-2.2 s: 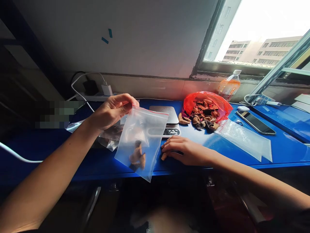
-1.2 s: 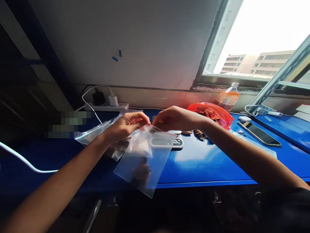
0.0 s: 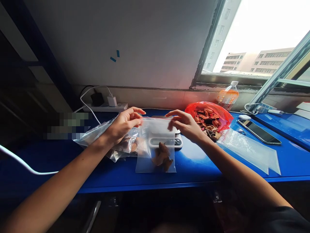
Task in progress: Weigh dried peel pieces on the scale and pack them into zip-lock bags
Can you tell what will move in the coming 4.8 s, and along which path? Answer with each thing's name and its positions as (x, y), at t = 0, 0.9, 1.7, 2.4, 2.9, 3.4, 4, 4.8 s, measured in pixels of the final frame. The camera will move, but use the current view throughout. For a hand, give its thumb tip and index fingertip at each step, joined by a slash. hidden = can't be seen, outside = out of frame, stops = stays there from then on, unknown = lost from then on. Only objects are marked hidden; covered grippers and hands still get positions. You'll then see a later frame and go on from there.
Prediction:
clear zip-lock bag with dried peel: (156, 146) (168, 161) (165, 158) (158, 146) (135, 127) (126, 121) (130, 121) (130, 121)
left hand: (145, 121)/(145, 115) (160, 133)/(159, 125) (156, 128)/(155, 131) (148, 120)/(145, 123) (118, 102)/(118, 101) (118, 96)/(112, 94) (136, 121)/(136, 117) (136, 123)/(136, 120)
right hand: (173, 124)/(166, 118) (163, 135)/(156, 124) (166, 129)/(164, 116) (177, 122)/(176, 113) (199, 109)/(200, 100) (215, 109)/(214, 101) (205, 114)/(200, 111) (197, 118)/(195, 119)

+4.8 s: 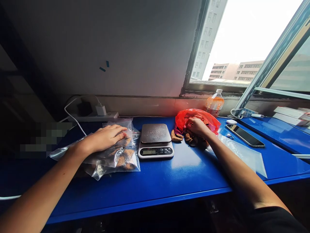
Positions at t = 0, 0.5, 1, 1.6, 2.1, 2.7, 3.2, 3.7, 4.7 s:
right hand: (188, 125)/(187, 126) (188, 125)/(188, 126) (192, 124)/(189, 117) (194, 122)/(195, 119) (189, 123)/(187, 120) (192, 117)/(191, 118) (193, 122)/(189, 119) (188, 126)/(189, 124) (194, 117)/(195, 118)

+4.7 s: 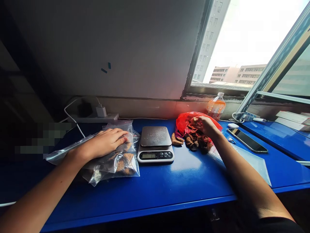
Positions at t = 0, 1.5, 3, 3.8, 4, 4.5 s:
right hand: (196, 120)/(196, 121) (194, 127)/(192, 123) (193, 123)/(197, 122) (196, 130)/(193, 127) stops

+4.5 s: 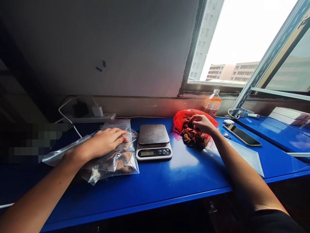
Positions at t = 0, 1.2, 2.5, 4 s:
right hand: (194, 125)/(189, 124) (202, 121)/(196, 118) (202, 123)/(199, 123) (200, 123)/(199, 123)

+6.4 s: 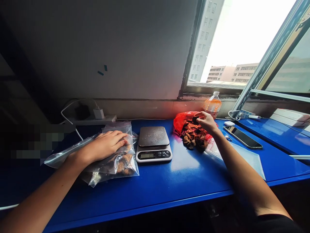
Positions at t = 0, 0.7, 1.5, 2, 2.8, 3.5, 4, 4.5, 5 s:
large curled dried peel piece: hidden (190, 124) (157, 133) (160, 136) stops
left hand: (126, 140)/(128, 136) (126, 140)/(128, 136) (129, 146)/(132, 136) (125, 158)/(131, 150) (131, 160)/(138, 154) (135, 161)/(137, 152) stops

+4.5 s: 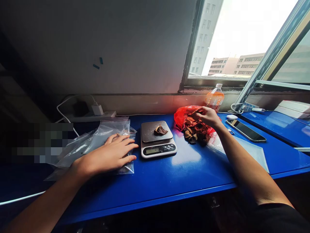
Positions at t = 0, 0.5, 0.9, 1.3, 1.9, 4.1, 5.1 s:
small curled dried peel piece: hidden hidden hidden (190, 117) (167, 124) (163, 125) (163, 125)
right hand: (195, 115)/(194, 115) (203, 115)/(201, 113) (188, 122)/(189, 120) (190, 120)/(190, 117) (168, 127)/(167, 122) unknown

